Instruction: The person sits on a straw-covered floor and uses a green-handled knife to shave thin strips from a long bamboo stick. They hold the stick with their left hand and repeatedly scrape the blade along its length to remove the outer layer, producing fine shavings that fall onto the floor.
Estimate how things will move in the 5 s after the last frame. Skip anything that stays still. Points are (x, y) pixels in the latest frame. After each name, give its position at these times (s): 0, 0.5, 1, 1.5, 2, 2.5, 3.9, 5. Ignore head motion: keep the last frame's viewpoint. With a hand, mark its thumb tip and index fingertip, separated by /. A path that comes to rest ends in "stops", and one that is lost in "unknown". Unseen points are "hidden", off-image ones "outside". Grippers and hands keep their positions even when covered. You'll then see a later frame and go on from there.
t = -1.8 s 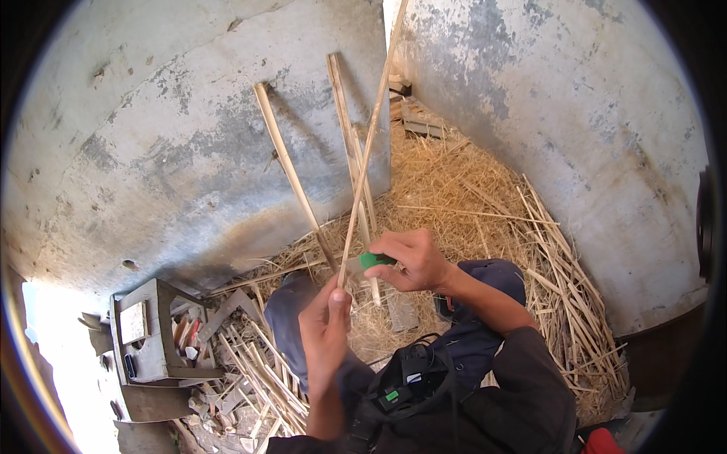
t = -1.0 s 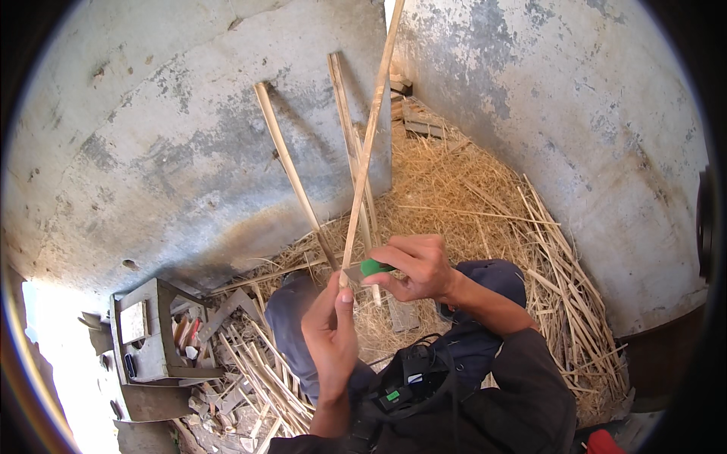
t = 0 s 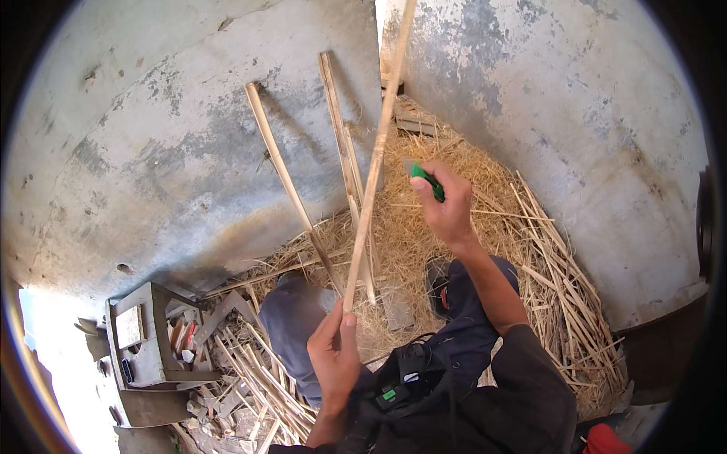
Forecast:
long bamboo stick: (378, 153) (359, 137) (357, 137) (373, 146) (399, 178) (407, 189) (402, 227) (358, 143)
green-handled knife: (425, 178) (368, 269) (366, 268) (391, 219) (428, 175) (437, 175) (469, 132) (368, 258)
left hand: (349, 316)/(343, 297) (342, 300)/(334, 278) (343, 299)/(333, 276) (348, 313)/(339, 293) (351, 336)/(345, 321) (361, 334)/(351, 312) (357, 332)/(354, 316) (338, 294)/(359, 287)
right hand: (408, 183)/(414, 179) (359, 283)/(368, 260) (358, 282)/(367, 258) (375, 235)/(385, 219) (412, 179)/(420, 172) (422, 178)/(429, 173) (461, 125)/(463, 126) (361, 272)/(368, 250)

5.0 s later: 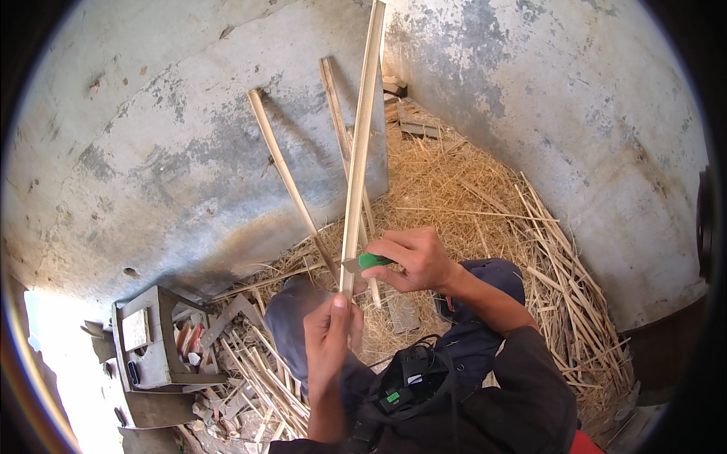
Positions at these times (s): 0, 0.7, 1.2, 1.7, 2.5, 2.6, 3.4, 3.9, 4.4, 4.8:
long bamboo stick: (360, 148) (364, 152) (366, 162) (373, 194) (366, 173) (370, 166) (369, 146) (368, 146) (369, 157) (368, 162)
green-handled knife: (370, 261) (373, 258) (375, 248) (391, 214) (393, 231) (381, 251) (370, 276) (372, 272) (379, 255) (379, 251)
left hand: (341, 297)/(362, 290) (345, 297)/(362, 291) (346, 304)/(362, 301) (350, 320)/(364, 318) (346, 316)/(351, 299) (347, 313)/(350, 295) (348, 303)/(349, 282) (348, 302)/(349, 280) (350, 303)/(356, 285) (349, 308)/(352, 290)
right hand: (364, 275)/(371, 254) (366, 271)/(374, 248) (369, 260)/(378, 240) (383, 222)/(393, 209) (382, 244)/(387, 225) (372, 264)/(378, 243) (362, 291)/(370, 268) (361, 286)/(373, 262) (368, 270)/(382, 246) (370, 265)/(382, 242)

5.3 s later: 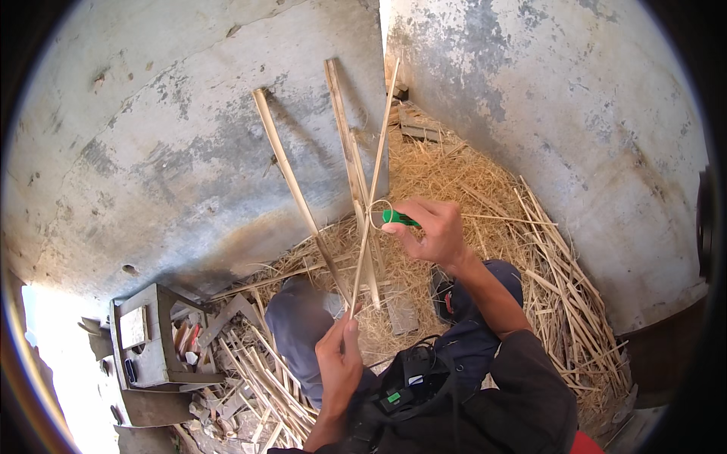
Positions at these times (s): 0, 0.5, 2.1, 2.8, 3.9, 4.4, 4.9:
long bamboo stick: (373, 193) (376, 219) (377, 204) (420, 203) (378, 140) (382, 139) (377, 144)
green-handled knife: (395, 218) (408, 190) (400, 199) (451, 179) (381, 257) (387, 257) (385, 251)
left hand: (352, 321)/(354, 307) (354, 337)/(355, 323) (351, 316)/(363, 306) (353, 339)/(361, 339) (348, 298)/(347, 281) (354, 298)/(357, 281) (355, 301)/(356, 283)
right hand: (384, 228)/(394, 214) (397, 193)/(401, 184) (382, 203)/(375, 199) (437, 157)/(425, 168) (371, 274)/(375, 250) (375, 273)/(379, 249) (373, 266)/(382, 245)

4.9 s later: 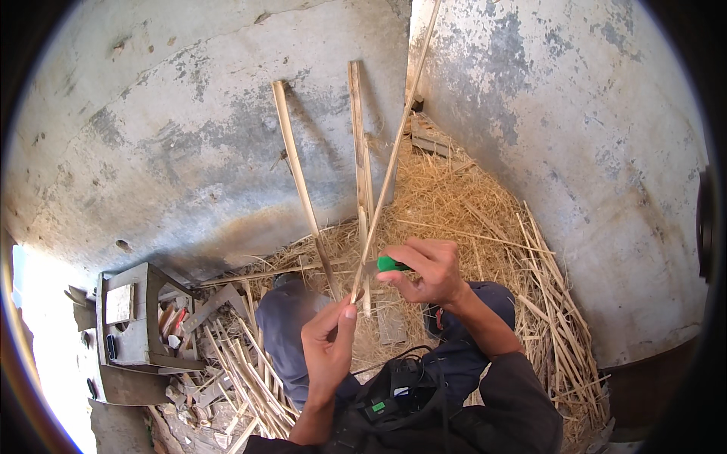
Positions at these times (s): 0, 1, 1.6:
long bamboo stick: (394, 154) (394, 169) (418, 231)
green-handled knife: (390, 263) (405, 233) (475, 161)
left hand: (353, 310)/(355, 292) (348, 330)/(346, 316) (345, 363)/(346, 351)
right hand: (376, 277)/(387, 257) (392, 239)/(401, 226) (467, 152)/(468, 152)

